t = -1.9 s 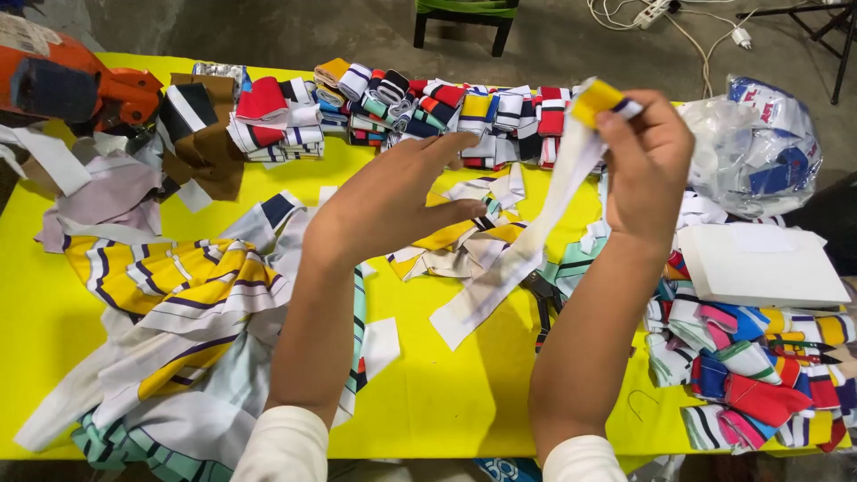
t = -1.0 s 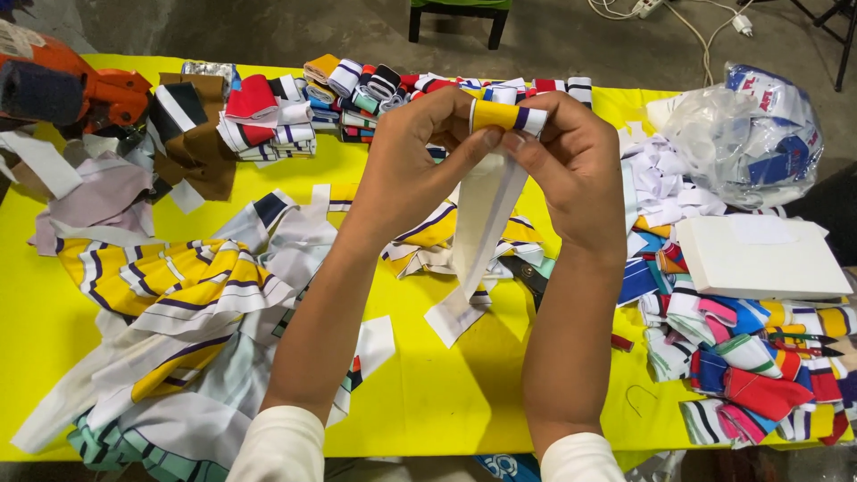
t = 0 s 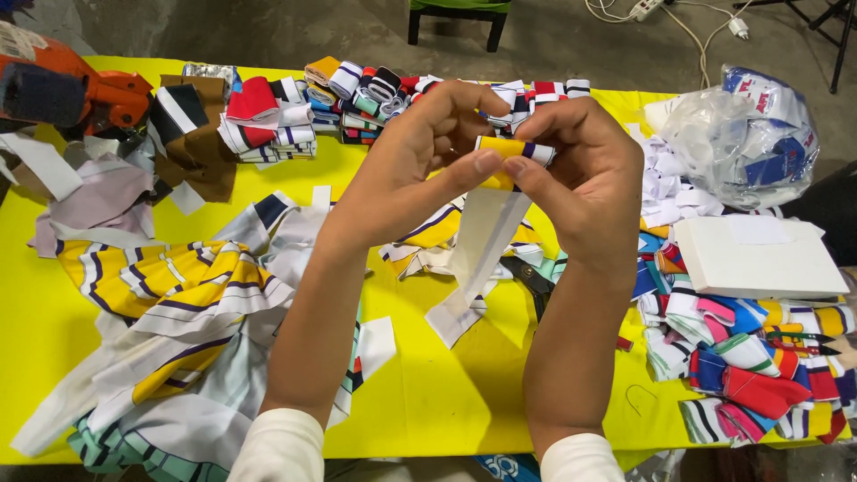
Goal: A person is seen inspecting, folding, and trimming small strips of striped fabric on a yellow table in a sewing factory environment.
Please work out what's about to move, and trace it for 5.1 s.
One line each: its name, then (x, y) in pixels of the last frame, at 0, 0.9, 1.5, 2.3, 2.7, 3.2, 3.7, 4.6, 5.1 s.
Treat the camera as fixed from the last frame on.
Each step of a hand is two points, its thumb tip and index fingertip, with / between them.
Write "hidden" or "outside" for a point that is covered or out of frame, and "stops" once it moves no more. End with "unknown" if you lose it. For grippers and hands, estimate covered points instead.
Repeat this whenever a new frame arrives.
yellow, white and purple fabric strip: (506, 171) (334, 118) (270, 118) (497, 118) (502, 150) (489, 130) (492, 114) (490, 111) (490, 169)
left hand: (498, 154)/(505, 117) (272, 26)/(271, 39) (51, 56)/(35, 36) (496, 134)/(490, 96) (472, 132)/(492, 126) (492, 128)/(491, 105) (479, 117)/(479, 98) (472, 112)/(472, 90) (449, 144)/(487, 135)
right hand: (508, 155)/(525, 132) (384, 263)/(378, 270) (563, 124)/(553, 152) (497, 125)/(498, 102) (509, 145)/(515, 126) (506, 135)/(512, 117) (505, 133)/(501, 107) (497, 137)/(500, 109) (539, 162)/(512, 146)

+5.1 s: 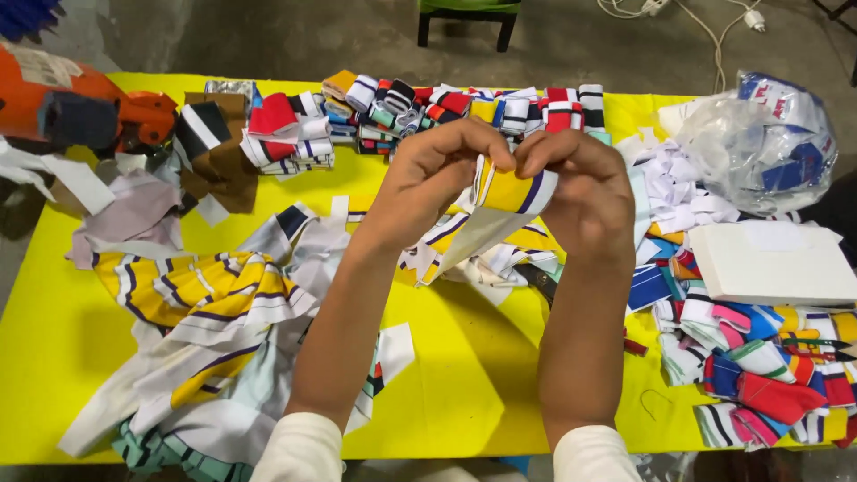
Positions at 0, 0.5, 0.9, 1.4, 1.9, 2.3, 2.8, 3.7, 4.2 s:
yellow, white and purple fabric strip: (509, 194) (488, 170) (494, 150) (496, 164) (512, 154) (462, 208) (456, 213) (460, 221) (455, 216)
left hand: (469, 171)/(507, 164) (495, 157)/(489, 156) (486, 137)/(481, 137) (495, 141)/(476, 146) (503, 146)/(501, 126) (449, 209)/(449, 202) (445, 203)/(447, 196) (449, 201)/(464, 198) (445, 203)/(456, 203)
right hand: (557, 187)/(529, 171) (500, 164)/(506, 142) (493, 153)/(484, 139) (484, 162)/(482, 149) (510, 161)/(511, 141) (462, 209)/(459, 204) (462, 220)/(456, 208) (460, 225)/(462, 200) (447, 231)/(469, 171)

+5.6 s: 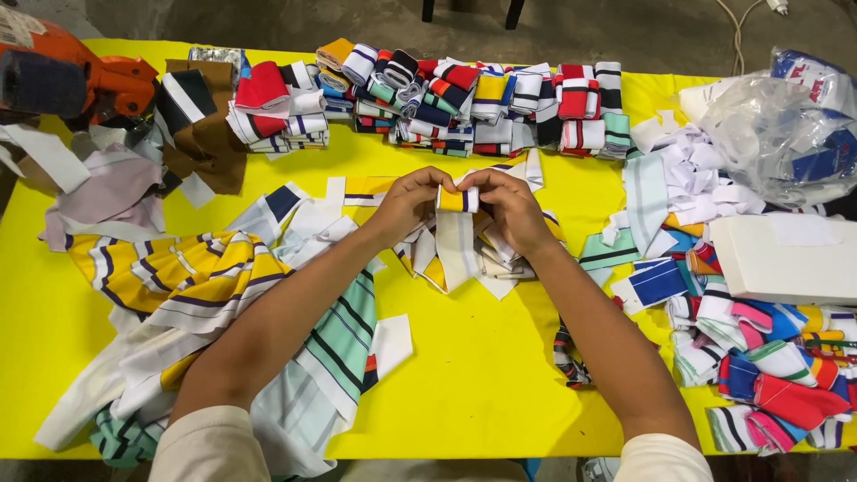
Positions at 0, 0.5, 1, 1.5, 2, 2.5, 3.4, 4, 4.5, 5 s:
yellow, white and purple fabric strip: (457, 206) (456, 201) (451, 199) (455, 194) (459, 202) (458, 202) (448, 194) (455, 186) (455, 202) (441, 195)
left hand: (436, 192)/(451, 188) (449, 189)/(459, 186) (452, 199)/(459, 188) (441, 194)/(445, 181) (442, 198)/(454, 183) (445, 185)/(456, 179) (432, 185)/(434, 176) (445, 192)/(447, 175) (445, 181)/(456, 170) (438, 185)/(441, 180)
right hand: (479, 194)/(461, 182) (466, 195)/(471, 168) (453, 202)/(467, 154) (465, 195)/(458, 192) (470, 194)/(464, 181) (464, 201)/(463, 184) (458, 208)/(456, 190) (464, 195)/(459, 182) (466, 198)/(461, 180) (440, 220)/(453, 166)

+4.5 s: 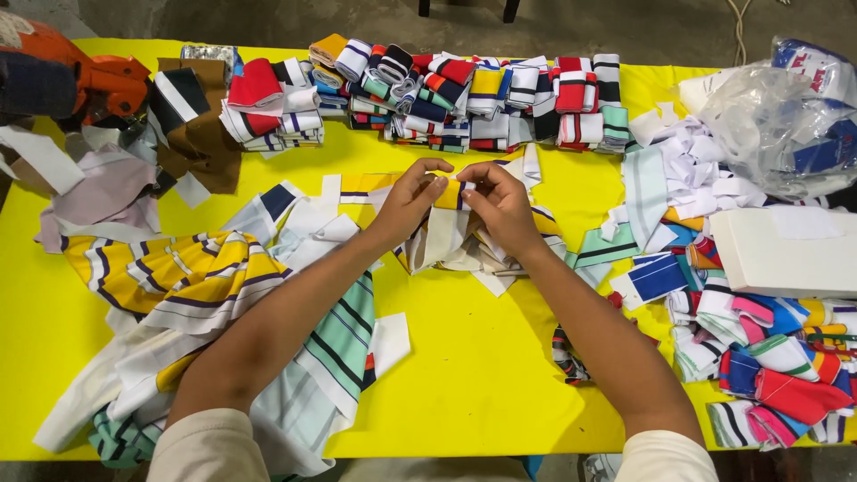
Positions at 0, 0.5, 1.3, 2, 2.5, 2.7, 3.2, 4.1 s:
left hand: (441, 177)/(452, 166) (435, 182)/(437, 177) (433, 188)/(445, 174) (439, 184)/(445, 176) (440, 186)/(441, 165) (432, 182)/(435, 169) (443, 183)/(455, 177) (436, 197)/(446, 180)
right hand: (462, 195)/(457, 177) (436, 217)/(449, 162) (468, 190)/(459, 176) (451, 203)/(456, 171) (462, 197)/(462, 183) (462, 197)/(455, 181) (463, 196)/(458, 179) (483, 185)/(463, 165)

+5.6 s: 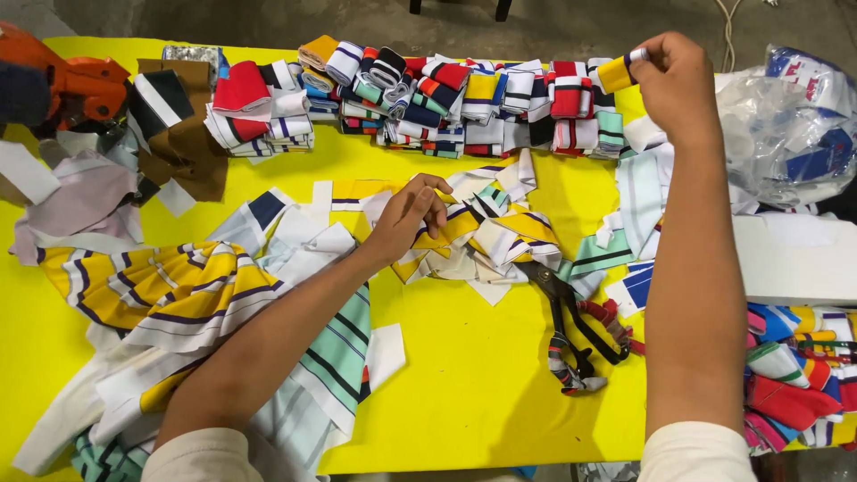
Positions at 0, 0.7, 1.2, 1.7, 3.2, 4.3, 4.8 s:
yellow, white and purple fabric strip: (621, 71) (605, 97) stops
large black scissors: (568, 311) (568, 311) (568, 311) (568, 311) (380, 381) (78, 422) (78, 422)
mint green striped cloth: (311, 368) (311, 368) (311, 368) (311, 368) (311, 368) (311, 368) (184, 324)
yellow, white and purple fabric strip: (364, 195) (364, 195) (364, 195) (364, 195) (364, 195) (434, 246) (466, 253)
left hand: (435, 189)/(450, 193) (436, 195)/(452, 198) (440, 198)/(453, 199) (459, 215)/(460, 206) (386, 451)/(404, 411) (353, 373)/(313, 297) (38, 259)/(30, 224)
right hand: (636, 64)/(635, 56) (620, 75)/(598, 78) (604, 87)/(593, 78) (590, 152)/(608, 172) (509, 265)/(532, 222) (422, 209)/(410, 198) (487, 220)/(478, 212)

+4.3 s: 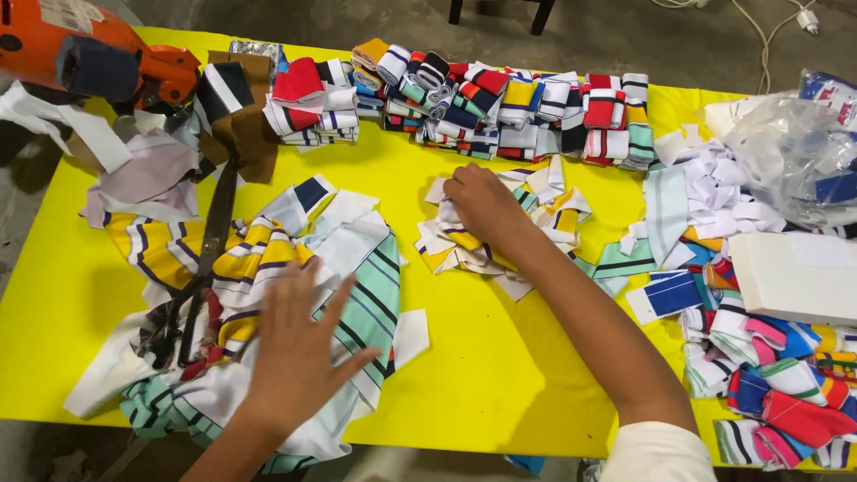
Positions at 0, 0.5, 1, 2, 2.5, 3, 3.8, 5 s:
mint green striped cloth: (335, 335) (243, 282) (281, 287) stops
yellow, white and purple fabric strip: (469, 234) (501, 240) (503, 236) (584, 175) (600, 193) (601, 160) (536, 182) (539, 176)
bunch of striped fabric scraps: (502, 232) (504, 236) (508, 236) (531, 249) stops
left hand: (382, 348)/(354, 273) (127, 214)/(124, 182) (405, 253)/(411, 207) (485, 167)/(450, 176) (537, 263)/(536, 213) (492, 188)/(461, 194) (501, 230)/(533, 134) (502, 183)/(519, 165)
right hand: (455, 204)/(444, 192) (518, 217)/(509, 209) (503, 217)/(480, 208) (627, 164)/(612, 147) (607, 157)/(632, 80) (722, 107)/(719, 70) (567, 239)/(537, 186) (550, 185)/(549, 154)

